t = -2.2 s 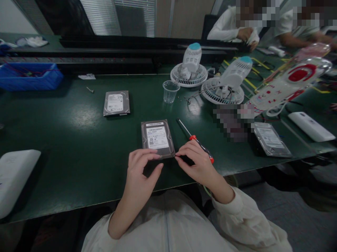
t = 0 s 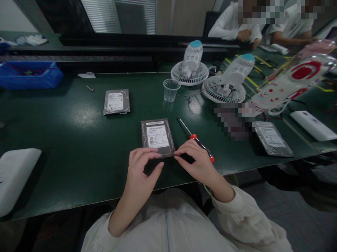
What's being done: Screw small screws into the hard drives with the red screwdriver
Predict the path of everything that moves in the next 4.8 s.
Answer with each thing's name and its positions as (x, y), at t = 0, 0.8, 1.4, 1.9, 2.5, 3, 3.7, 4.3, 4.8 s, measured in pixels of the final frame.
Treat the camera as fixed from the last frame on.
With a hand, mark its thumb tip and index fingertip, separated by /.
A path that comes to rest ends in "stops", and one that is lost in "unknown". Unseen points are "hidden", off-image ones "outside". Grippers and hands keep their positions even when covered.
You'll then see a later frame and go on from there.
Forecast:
red and black screwdriver: (196, 139) (197, 142) (257, 110) (269, 121) (224, 131) (219, 134) (201, 128) (199, 120) (203, 133)
left hand: (158, 160)/(160, 158) (172, 158)/(175, 151) (170, 156)/(174, 152) stops
right hand: (175, 155)/(175, 157) (192, 151)/(200, 141) (249, 123)/(277, 112) (272, 123)/(318, 77) (216, 138)/(239, 112) (206, 143)/(214, 119) (207, 130)/(187, 115) (197, 122)/(195, 103) (203, 132)/(200, 130)

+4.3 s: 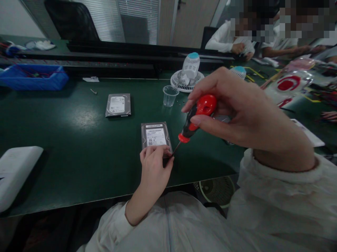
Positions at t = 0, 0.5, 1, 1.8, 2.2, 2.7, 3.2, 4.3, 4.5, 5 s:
red and black screwdriver: (192, 122) (194, 132) (199, 130) (198, 129) (198, 129) (199, 130) (196, 127) (199, 130) (199, 128) (198, 126)
left hand: (167, 156)/(170, 151) (167, 156)/(170, 151) (167, 156)/(171, 152) (169, 156)/(170, 151) (168, 156)/(171, 151) (168, 156)/(171, 151) (168, 156)/(171, 152) (162, 163)/(163, 170) (166, 167)/(168, 171) (171, 168)/(172, 165)
right hand: (190, 123)/(188, 108) (195, 132)/(192, 130) (191, 138)/(190, 120) (190, 127)/(200, 116) (191, 124)/(199, 117) (190, 128)/(206, 124) (206, 128)/(184, 112) (200, 131)/(204, 124) (196, 129)/(198, 120) (196, 130)/(194, 117)

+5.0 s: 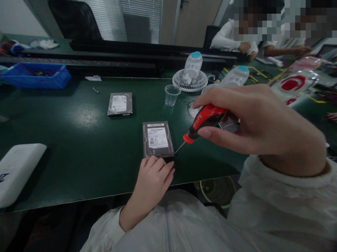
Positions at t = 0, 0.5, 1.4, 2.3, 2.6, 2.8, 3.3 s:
red and black screwdriver: (199, 125) (200, 124) (201, 126) (202, 130) (203, 131) (204, 131) (206, 132)
left hand: (171, 167)/(173, 164) (170, 167)/(173, 162) (169, 167)/(174, 159) stops
right hand: (197, 129)/(196, 116) (197, 128)/(200, 112) (194, 130)/(202, 109) (203, 130)/(198, 123) (201, 131)/(200, 128) (202, 131)/(202, 128) (206, 131)/(207, 130)

